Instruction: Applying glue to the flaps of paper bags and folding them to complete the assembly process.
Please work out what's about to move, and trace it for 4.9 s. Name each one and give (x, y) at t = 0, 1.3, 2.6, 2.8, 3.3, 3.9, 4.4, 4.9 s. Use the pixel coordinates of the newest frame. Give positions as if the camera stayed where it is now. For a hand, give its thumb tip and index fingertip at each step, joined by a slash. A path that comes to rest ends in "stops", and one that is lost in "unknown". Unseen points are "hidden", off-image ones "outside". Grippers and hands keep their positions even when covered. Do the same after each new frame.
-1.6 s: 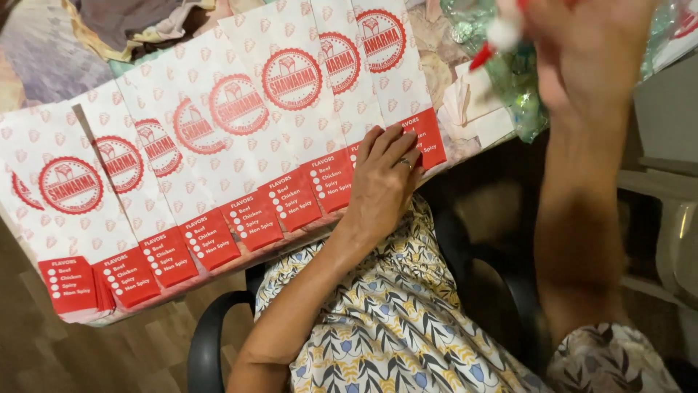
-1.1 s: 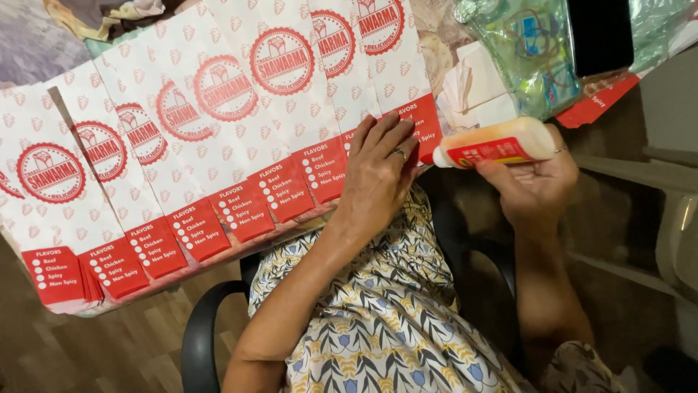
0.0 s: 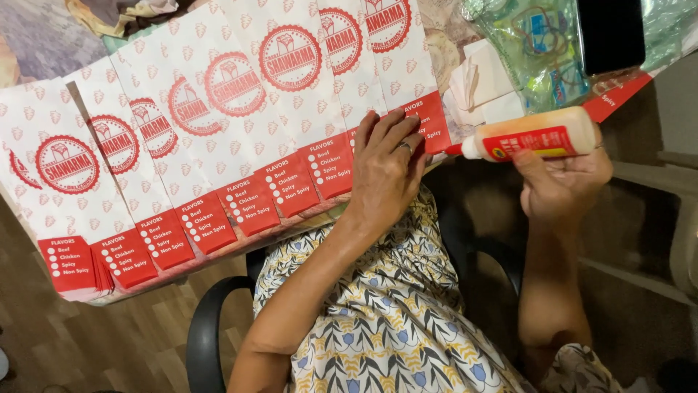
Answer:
white glue bottle with red nozzle: (529, 138) (524, 141) (441, 163) (435, 162) (495, 152) (442, 160) (375, 176) (409, 172)
left hand: (427, 151)/(422, 136) (382, 157)/(378, 152) (386, 178)/(378, 160) (378, 177)/(378, 159) (386, 187)/(386, 152) (340, 196)/(336, 181) (341, 212)/(334, 184) (334, 189)/(337, 182)
right hand: (517, 145)/(556, 119) (511, 148)/(548, 124) (431, 177)/(454, 152) (428, 177)/(452, 150) (486, 160)/(510, 135) (435, 172)/(459, 138) (375, 193)/(385, 164) (402, 186)/(423, 157)

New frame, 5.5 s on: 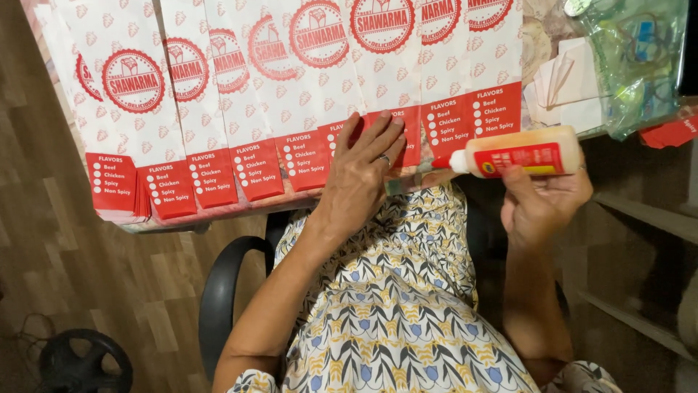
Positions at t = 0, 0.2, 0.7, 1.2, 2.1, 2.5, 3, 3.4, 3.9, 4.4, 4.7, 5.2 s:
white glue bottle with red nozzle: (517, 154) (529, 152) (521, 149) (429, 153) (429, 156) (426, 155) (462, 150) (462, 146) (370, 162) (366, 160) (385, 161) (377, 164)
left hand: (385, 162)/(405, 140) (393, 172)/(413, 140) (357, 153)/(356, 143) (354, 189)/(350, 156) (352, 172)/(350, 155) (341, 167)/(351, 156) (349, 168)/(358, 148) (324, 165)/(319, 147) (298, 199)/(291, 175) (302, 197)/(288, 172) (302, 187)/(291, 173) (283, 180)/(288, 170)
right hand: (505, 161)/(545, 134) (521, 161)/(557, 139) (512, 159)/(545, 131) (424, 166)/(438, 142) (418, 171)/(439, 144) (416, 170)/(435, 144) (455, 161)/(483, 127) (455, 158)/(481, 125) (367, 175)/(378, 148) (359, 181)/(374, 152) (377, 175)/(394, 147) (367, 177)/(385, 153)

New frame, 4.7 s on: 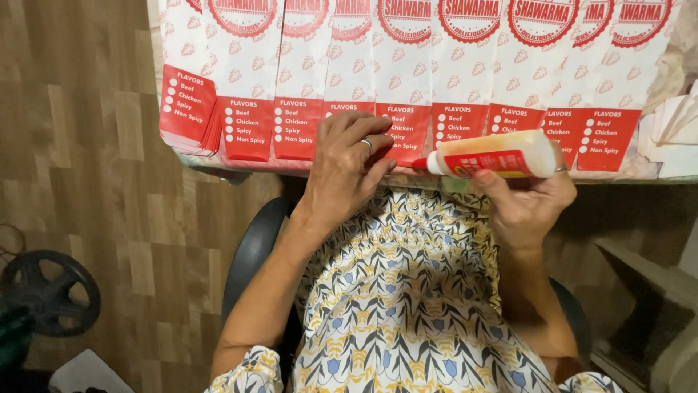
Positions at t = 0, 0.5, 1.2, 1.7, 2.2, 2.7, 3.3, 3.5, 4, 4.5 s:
white glue bottle with red nozzle: (494, 156) (484, 157) (422, 143) (400, 142) (400, 143) (451, 142) (340, 132) (313, 129) (370, 136) (349, 141)
left hand: (395, 162)/(390, 145) (380, 150)/(391, 140) (339, 171)/(339, 139) (338, 174)/(337, 141) (328, 153)/(337, 142) (314, 142)/(322, 126) (282, 173)/(274, 142) (279, 175)/(272, 145) (276, 159)/(270, 141) (252, 154)/(268, 139)
right hand: (481, 169)/(508, 144) (470, 168)/(495, 148) (414, 159)/(435, 133) (394, 160)/(413, 131) (389, 160)/(413, 133) (439, 151)/(459, 150) (333, 150)/(351, 124) (311, 152)/(325, 123) (363, 154)/(382, 130) (342, 157)/(362, 125)

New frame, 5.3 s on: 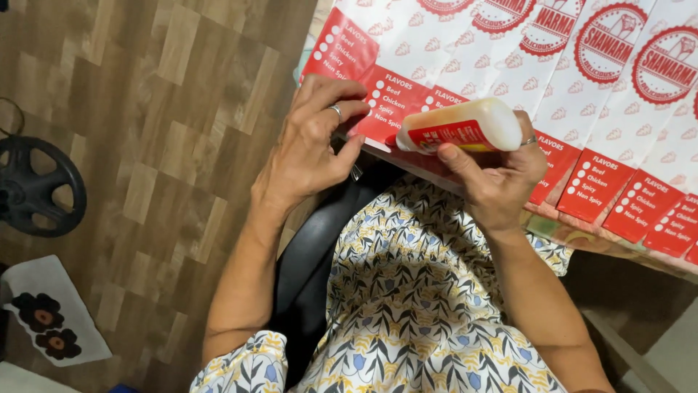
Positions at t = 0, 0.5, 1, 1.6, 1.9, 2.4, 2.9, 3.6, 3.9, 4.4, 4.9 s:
white glue bottle with red nozzle: (459, 128) (466, 132) (440, 127) (542, 142) outside hidden hidden hidden hidden hidden hidden
left hand: (359, 125)/(367, 105) (372, 133)/(367, 103) (363, 124)/(367, 108) (361, 122)/(379, 113) (355, 170)/(373, 163) outside unknown
right hand: (445, 143)/(470, 126) (453, 146)/(486, 124) (430, 142)/(459, 121) (534, 157)/(557, 143) outside unknown

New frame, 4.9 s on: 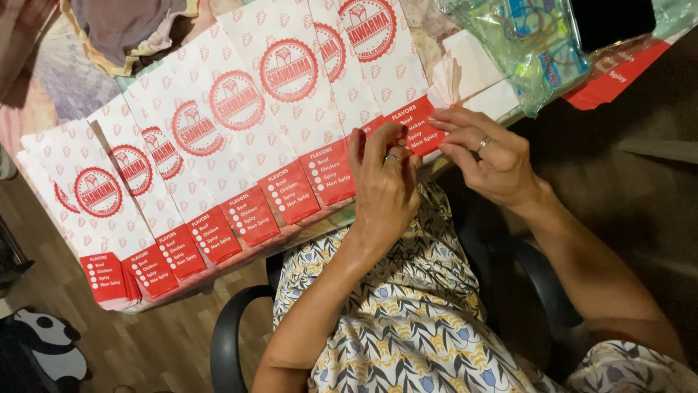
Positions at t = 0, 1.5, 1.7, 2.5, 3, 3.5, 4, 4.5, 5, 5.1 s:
left hand: (415, 153)/(409, 160) (410, 154)/(401, 139) (420, 141)/(406, 137) (421, 142)/(406, 137) (397, 174)/(392, 156) (368, 189)/(361, 176) (375, 187)/(370, 183) (373, 186)/(365, 183) (367, 180)/(365, 187) (367, 180)/(363, 186)
right hand: (436, 142)/(438, 143) (428, 123)/(438, 121) (431, 123)/(439, 125) (429, 125)/(436, 127) (446, 129)/(437, 130) (394, 163)/(387, 147) (390, 175)/(384, 171) (392, 173)/(387, 172) (390, 169)/(390, 168) (390, 168)/(393, 168)

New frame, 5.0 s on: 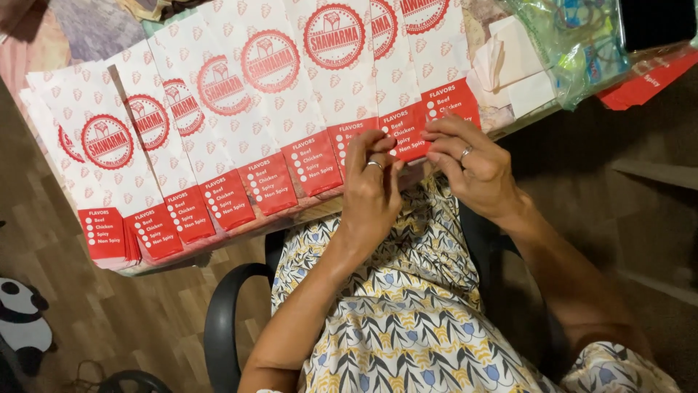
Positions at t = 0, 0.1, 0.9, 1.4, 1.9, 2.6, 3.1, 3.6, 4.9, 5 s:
left hand: (399, 159)/(395, 166) (399, 159)/(394, 165) (400, 153)/(390, 150) (395, 157)/(390, 146) (404, 157)/(389, 149) (410, 154)/(392, 148) (367, 184)/(359, 170) (353, 182)/(352, 175) (354, 173)/(346, 174) (354, 171)/(345, 169)
right hand: (426, 149)/(426, 148) (425, 148)/(428, 149) (419, 137)/(424, 136) (403, 142)/(421, 132) (422, 135)/(424, 132) (417, 135)/(421, 132) (394, 156)/(390, 144) (371, 177)/(369, 164) (365, 164)/(376, 163) (360, 162)/(375, 159)

